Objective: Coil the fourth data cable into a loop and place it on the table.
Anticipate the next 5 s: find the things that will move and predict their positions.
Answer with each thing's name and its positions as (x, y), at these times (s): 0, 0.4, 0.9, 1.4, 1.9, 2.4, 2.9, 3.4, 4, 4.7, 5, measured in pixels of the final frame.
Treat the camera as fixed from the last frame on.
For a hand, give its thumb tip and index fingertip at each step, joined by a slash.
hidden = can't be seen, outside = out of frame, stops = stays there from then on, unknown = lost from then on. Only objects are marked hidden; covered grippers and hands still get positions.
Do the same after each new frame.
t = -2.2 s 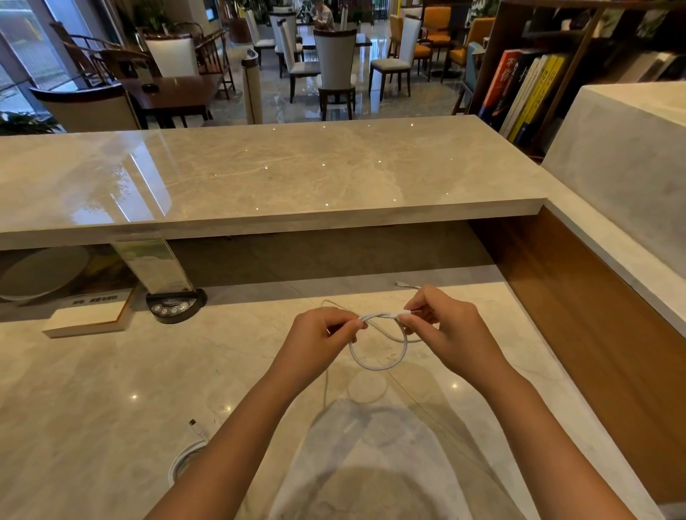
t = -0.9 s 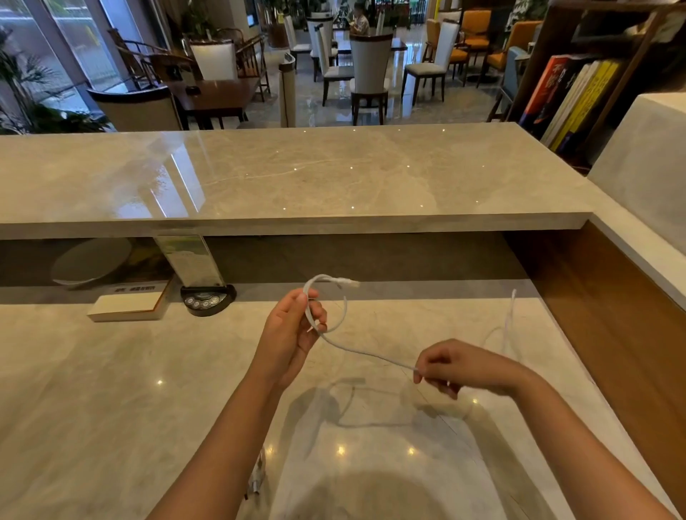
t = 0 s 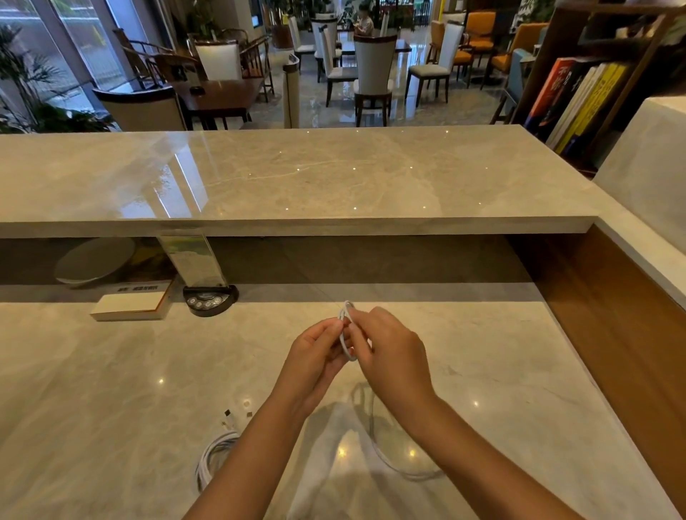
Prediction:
white data cable: (348, 332) (341, 311) (332, 323) (371, 361) (363, 329) (334, 319) (369, 340) (371, 351) (376, 355) (390, 365) (383, 368)
left hand: (341, 321)/(359, 318) (322, 309)/(339, 303) (308, 305)/(322, 305) (353, 340)/(366, 350) (349, 328)/(371, 327) (313, 315)/(326, 309) (339, 327)/(350, 326) (347, 336)/(358, 337) (351, 343)/(363, 344) (371, 337)/(383, 355) (369, 336)/(380, 350)
right hand: (346, 325)/(342, 309) (344, 370)/(328, 318) (415, 370)/(421, 386) (393, 305)/(411, 318) (357, 391)/(354, 334) (376, 384)/(369, 377) (416, 357)/(419, 341) (387, 361)/(396, 330) (452, 319)/(440, 315) (417, 346)/(396, 349) (389, 348)/(381, 322)

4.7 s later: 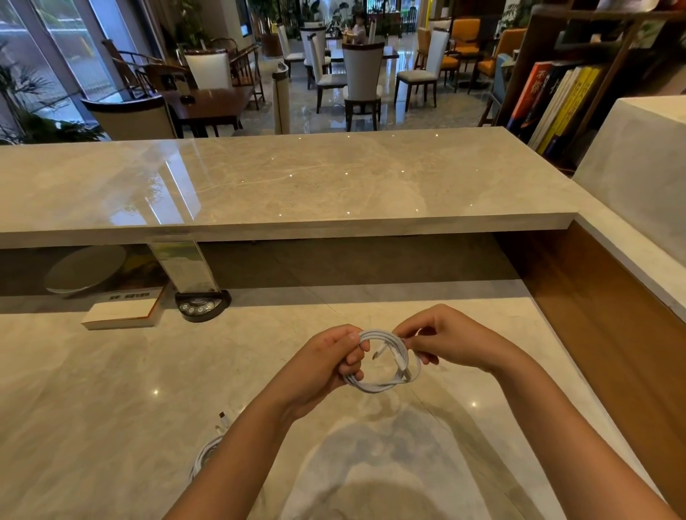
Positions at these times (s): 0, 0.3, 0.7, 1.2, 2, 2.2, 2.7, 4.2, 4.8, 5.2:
white data cable: (378, 361) (372, 364) (377, 376) (376, 372) (368, 377) (373, 386) (369, 384) (236, 433) (229, 456) (233, 457)
left hand: (360, 334)/(371, 351) (358, 333)/(368, 346) (361, 346)/(371, 351) (362, 338)/(373, 330) (358, 336)/(363, 368) (368, 342)/(370, 372) (366, 340)/(379, 367) (222, 467)/(223, 457) outside/(219, 478) outside/(219, 470)
right hand: (404, 342)/(384, 346) (377, 344)/(368, 319) (367, 350)/(361, 341) (367, 345)/(375, 346) (392, 362)/(397, 361) (373, 368)/(380, 360) (386, 383)/(386, 382) (252, 420)/(251, 413) (249, 447)/(249, 442) (246, 443)/(251, 431)

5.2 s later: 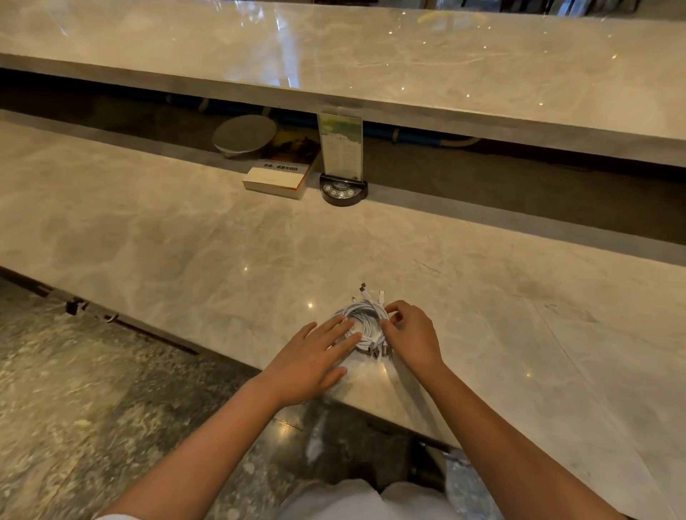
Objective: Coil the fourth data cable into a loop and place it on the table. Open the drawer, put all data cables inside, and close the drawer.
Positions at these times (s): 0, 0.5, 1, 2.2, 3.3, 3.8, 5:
white drawer with wooden front: hidden hidden outside outside outside (470, 512) (470, 512)
left hand: (348, 364)/(359, 328) (411, 324)/(403, 313) (480, 396)/(468, 370) (475, 419)/(468, 369) (473, 419)/(465, 369) (476, 420)/(468, 368) (461, 411)/(453, 362)
right hand: (381, 317)/(383, 309) (433, 324)/(436, 309) (548, 438)/(555, 421) outside outside outside (387, 332)/(381, 331)

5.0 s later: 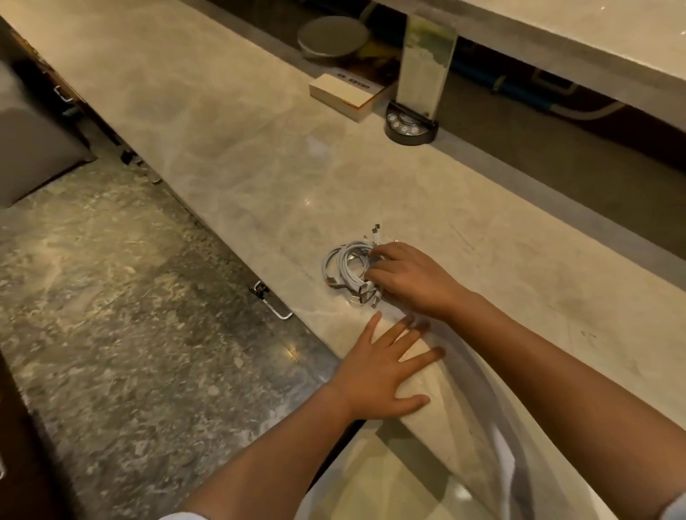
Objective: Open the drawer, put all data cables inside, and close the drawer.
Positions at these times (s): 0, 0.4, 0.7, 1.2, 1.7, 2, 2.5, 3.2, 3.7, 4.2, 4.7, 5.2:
bundle of coiled white cables: (353, 269) (353, 270) (353, 269) (363, 253) (338, 259) (339, 262) (427, 270) outside (393, 481) (395, 484) (392, 503) (392, 503)
white drawer with wooden front: (381, 480) (381, 480) (381, 480) (381, 480) (381, 480) (381, 480) (381, 480) (381, 480) (381, 480) (381, 480) (381, 480) outside
right hand: (384, 284)/(378, 280) (384, 288)/(382, 287) (377, 301)/(380, 292) (376, 269)/(375, 268) (356, 283)/(356, 274) (357, 284)/(357, 277) (430, 298)/(436, 287) outside outside/(378, 518) (377, 518)/(385, 491) outside outside

